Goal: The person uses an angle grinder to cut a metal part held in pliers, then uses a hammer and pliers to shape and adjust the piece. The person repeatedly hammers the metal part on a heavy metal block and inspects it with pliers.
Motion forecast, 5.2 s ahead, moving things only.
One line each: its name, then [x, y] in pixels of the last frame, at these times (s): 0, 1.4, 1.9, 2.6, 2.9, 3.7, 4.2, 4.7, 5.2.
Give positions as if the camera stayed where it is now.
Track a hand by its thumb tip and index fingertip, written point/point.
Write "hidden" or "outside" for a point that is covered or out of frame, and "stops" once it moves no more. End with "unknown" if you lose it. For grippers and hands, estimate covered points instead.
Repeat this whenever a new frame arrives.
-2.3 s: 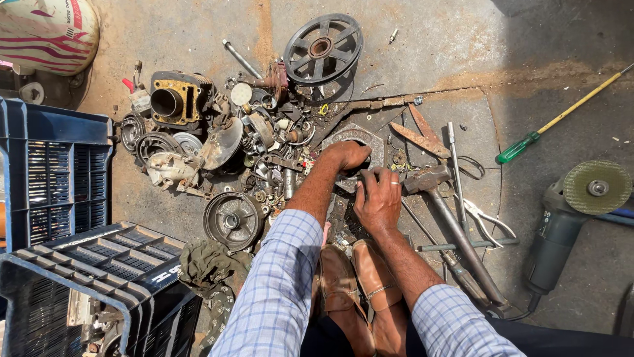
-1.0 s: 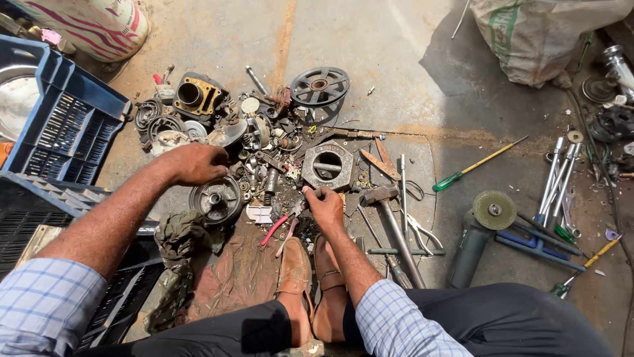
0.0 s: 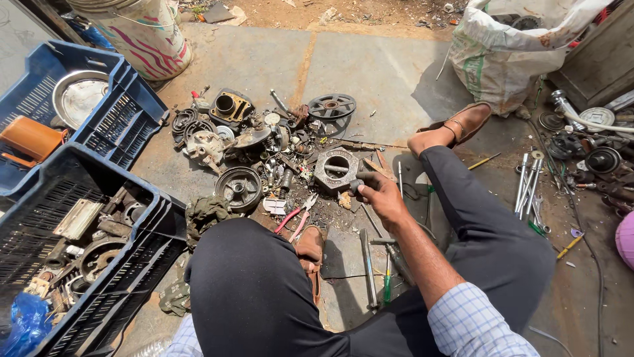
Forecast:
red-handled pliers: [299, 215] [286, 213] [246, 209] [315, 218] [325, 213] [317, 216] [317, 218] [315, 215] [311, 214]
small cylindrical metal part: [357, 186] [343, 194] [375, 207] [362, 173] [348, 163] [328, 159] [324, 162] stops
left hand: [291, 250]/[290, 241] [286, 193]/[282, 189] [248, 195]/[240, 197] [322, 201]/[323, 200] [324, 198]/[321, 196] [307, 196]/[315, 194] [307, 197]/[311, 198] [309, 194]/[314, 195] [311, 196]/[310, 201]
right hand: [361, 186]/[357, 176] [344, 196]/[345, 189] [377, 207]/[375, 201] [362, 178]/[362, 168] [348, 168]/[352, 160] [329, 167]/[327, 153] [324, 169]/[322, 156] [328, 169]/[327, 156] [323, 167]/[321, 157]

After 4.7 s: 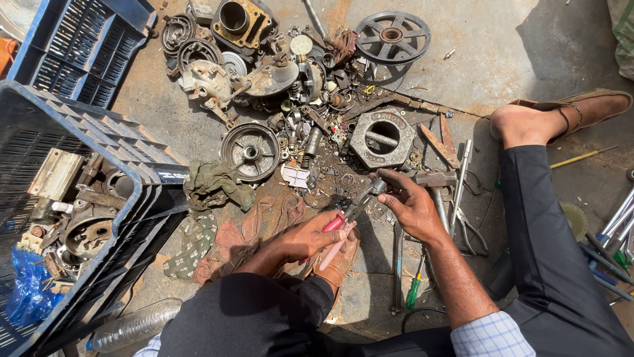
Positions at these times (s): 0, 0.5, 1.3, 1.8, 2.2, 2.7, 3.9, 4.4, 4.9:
red-handled pliers: [344, 218] [341, 213] [326, 199] [340, 179] [334, 173] [328, 169] [336, 162] stops
metal-handled hammer: [439, 205] [439, 205] [439, 205] [440, 212] [441, 211] [432, 208] [392, 162] [392, 171] [399, 159]
small cylindrical metal part: [377, 186] [372, 183] [350, 167] [358, 147] [358, 147] [356, 148] [363, 141] [359, 146] [359, 148]
left hand: [345, 234]/[352, 228] [347, 231]/[344, 227] [332, 218]/[322, 203] [345, 199]/[337, 189] [332, 193]/[329, 188] [317, 184]/[321, 176] [318, 182]/[320, 180] [319, 184]/[322, 181] [316, 190]/[316, 191]
right hand: [378, 198]/[379, 172] [372, 192]/[371, 173] [388, 194]/[394, 173] [436, 245]/[459, 239] [439, 244]/[459, 229] [415, 223]/[418, 227] [384, 179]/[385, 187] [387, 187]/[390, 198] [393, 175]/[394, 187]

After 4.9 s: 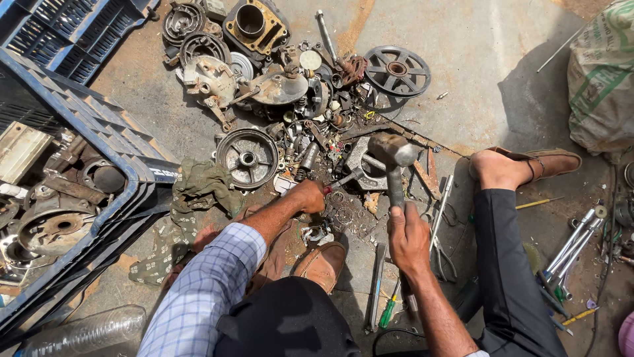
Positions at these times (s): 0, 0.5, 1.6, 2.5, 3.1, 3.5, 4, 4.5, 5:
red-handled pliers: [331, 187] [332, 188] [331, 189] [329, 201] [329, 194] stops
metal-handled hammer: [396, 190] [393, 194] [376, 195] [416, 200] [391, 210] [386, 205] [386, 195] [378, 194] [380, 204]
left hand: [311, 209]/[310, 209] [316, 205]/[317, 201] [319, 203]/[318, 198] [321, 214]/[318, 210] [321, 207]/[319, 204] stops
right hand: [399, 209]/[395, 219] [394, 210]/[394, 223] [376, 211]/[378, 222] [413, 219]/[410, 233] [389, 222]/[393, 239] [386, 218]/[388, 232] [385, 205]/[388, 219] [380, 207]/[385, 219] [380, 218]/[385, 229]

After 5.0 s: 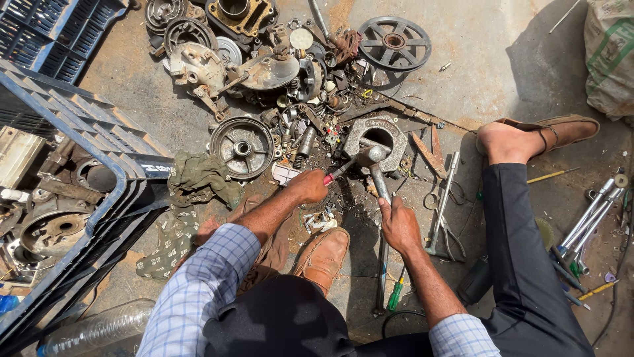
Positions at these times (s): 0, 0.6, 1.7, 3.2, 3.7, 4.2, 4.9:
metal-handled hammer: [381, 185] [379, 187] [380, 187] [556, 178] [449, 172] [379, 193] [383, 206]
left hand: [321, 191]/[319, 187] [317, 200]/[329, 177] [318, 195]/[323, 187] [319, 197]/[320, 193] stops
right hand: [382, 200]/[388, 211] [381, 201]/[386, 212] [380, 200]/[387, 211] [509, 220]/[480, 199] [450, 203]/[431, 214] [387, 205]/[384, 217] [383, 212]/[380, 231]

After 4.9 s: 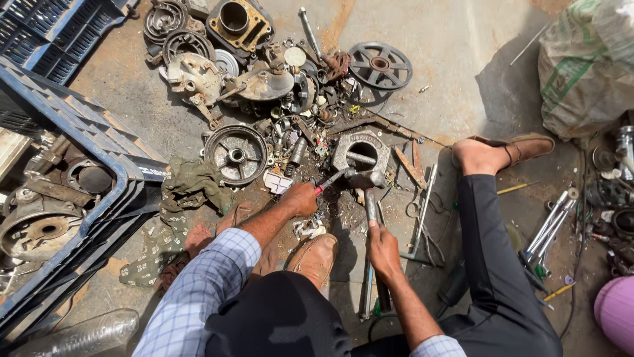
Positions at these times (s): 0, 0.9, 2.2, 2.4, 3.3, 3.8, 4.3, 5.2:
red-handled pliers: [322, 187] [313, 196] [322, 182] [334, 185] [340, 196] stops
metal-handled hammer: [371, 210] [393, 230] [417, 227] stops
small cylindrical metal part: [349, 173] [334, 177] [352, 188] [355, 201] [360, 214] [361, 213] [369, 215] [365, 216]
left hand: [310, 207]/[308, 199] [305, 214]/[305, 204] [333, 193]/[330, 187] [354, 204]/[344, 195] [358, 221]/[356, 204] [360, 217]/[354, 195] [364, 215]/[357, 201] [358, 215]/[352, 200]
right hand: [370, 218]/[367, 237] [389, 238]/[382, 253] [355, 191]/[354, 181] [355, 209]/[356, 193] [360, 225]/[370, 205] [365, 219]/[366, 207] [366, 225]/[370, 210] [364, 223]/[364, 214]

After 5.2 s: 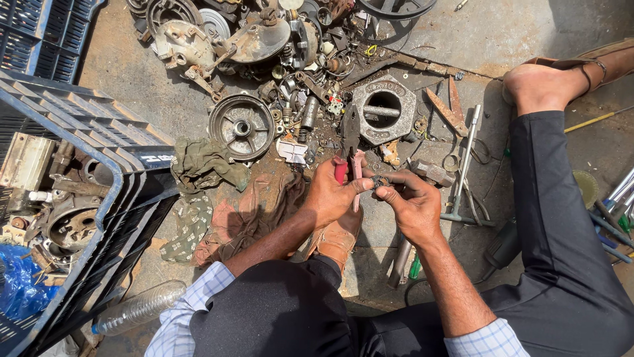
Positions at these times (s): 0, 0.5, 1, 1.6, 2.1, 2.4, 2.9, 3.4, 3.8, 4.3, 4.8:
red-handled pliers: [349, 162] [352, 181] [361, 194] [360, 196] [356, 195] [342, 174] [345, 164] [343, 160] [342, 156] stops
metal-handled hammer: [419, 206] [419, 206] [419, 206] [419, 206] [419, 206] [419, 206] [424, 206] [422, 196] [420, 166] [454, 126] [386, 157]
small cylindrical metal part: [379, 182] [409, 180] [409, 165] [404, 165] [394, 162] [367, 142] [369, 136] [370, 131] [368, 131] [367, 130] hidden
left hand: [371, 182]/[364, 164] [352, 197]/[359, 188] [365, 214]/[370, 187] [363, 216]/[367, 182] [352, 223]/[352, 201] [344, 194]/[336, 190] [351, 187]/[343, 184] [346, 180]/[338, 181] [338, 178]/[333, 179] [343, 175]/[337, 175] [341, 173]/[335, 174]
right hand: [378, 191]/[379, 179] [387, 181]/[402, 173] [401, 175]/[415, 167] [401, 178]/[410, 171] [394, 175]/[398, 168] [396, 184]/[411, 162] [405, 216]/[426, 222] [405, 210]/[412, 212] [417, 176]/[416, 183] [445, 150]/[441, 161] [391, 160]/[403, 171]

